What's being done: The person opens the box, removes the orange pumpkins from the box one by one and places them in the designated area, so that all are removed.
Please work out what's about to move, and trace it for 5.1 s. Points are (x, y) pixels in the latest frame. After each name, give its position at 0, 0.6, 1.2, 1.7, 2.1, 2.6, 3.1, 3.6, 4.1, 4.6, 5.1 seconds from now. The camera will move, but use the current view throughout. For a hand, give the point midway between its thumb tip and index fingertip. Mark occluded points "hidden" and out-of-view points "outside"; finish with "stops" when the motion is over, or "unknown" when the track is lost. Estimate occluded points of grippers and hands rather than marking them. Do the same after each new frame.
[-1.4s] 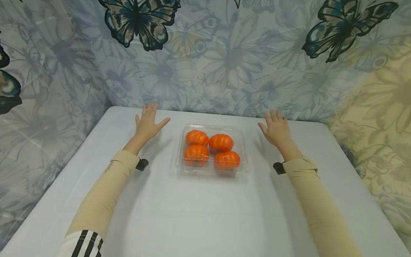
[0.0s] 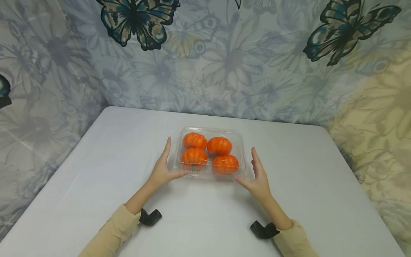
left hand: (184, 154) (188, 160) (188, 162) (188, 162) (188, 162) (189, 163) (188, 163) (188, 162) stops

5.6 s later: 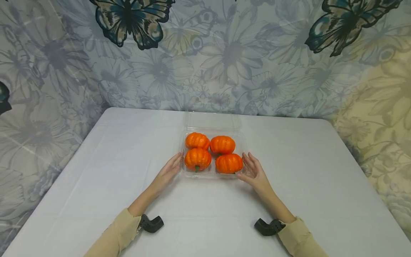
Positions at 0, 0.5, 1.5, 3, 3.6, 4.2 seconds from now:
right hand: (249, 164) (250, 165) (254, 159) (236, 162) (234, 167) (236, 167)

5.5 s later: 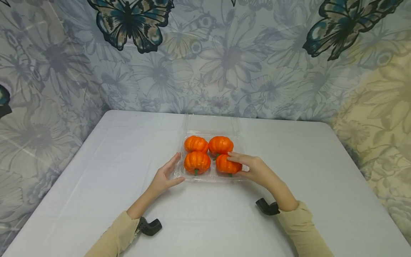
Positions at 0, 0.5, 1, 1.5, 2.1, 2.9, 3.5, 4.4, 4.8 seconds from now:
small orange pumpkin: (229, 163) (229, 163) (230, 162) (230, 161) (230, 160) (230, 159) (230, 158) (234, 152) (238, 149)
right hand: (237, 169) (237, 167) (239, 167) (239, 164) (242, 162) (242, 163) (243, 157) (250, 152) (254, 148)

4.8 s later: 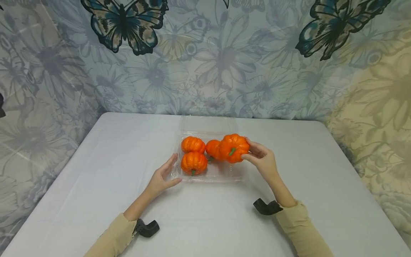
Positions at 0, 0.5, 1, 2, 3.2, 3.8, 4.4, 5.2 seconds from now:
small orange pumpkin: (234, 148) (240, 144) (248, 141) (255, 143) (257, 147) stops
right hand: (250, 148) (256, 144) (263, 140) (271, 143) (272, 149) (271, 148) (273, 147) (280, 138)

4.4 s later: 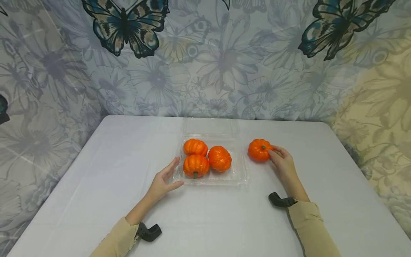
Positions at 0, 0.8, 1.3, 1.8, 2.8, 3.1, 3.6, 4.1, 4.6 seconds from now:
right hand: (276, 149) (283, 140) (274, 139) (268, 140) (245, 142) (235, 148) (226, 156) (218, 162) (217, 162)

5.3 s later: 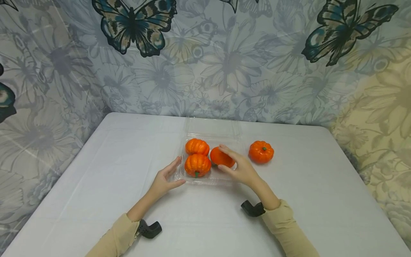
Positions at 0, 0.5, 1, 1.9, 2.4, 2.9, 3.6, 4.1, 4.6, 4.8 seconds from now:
small orange pumpkin: (222, 157) (222, 158) (223, 156) (226, 155) (228, 154) stops
right hand: (224, 157) (224, 162) (227, 161) (231, 160) (235, 158) (239, 156) (241, 155) (243, 154) stops

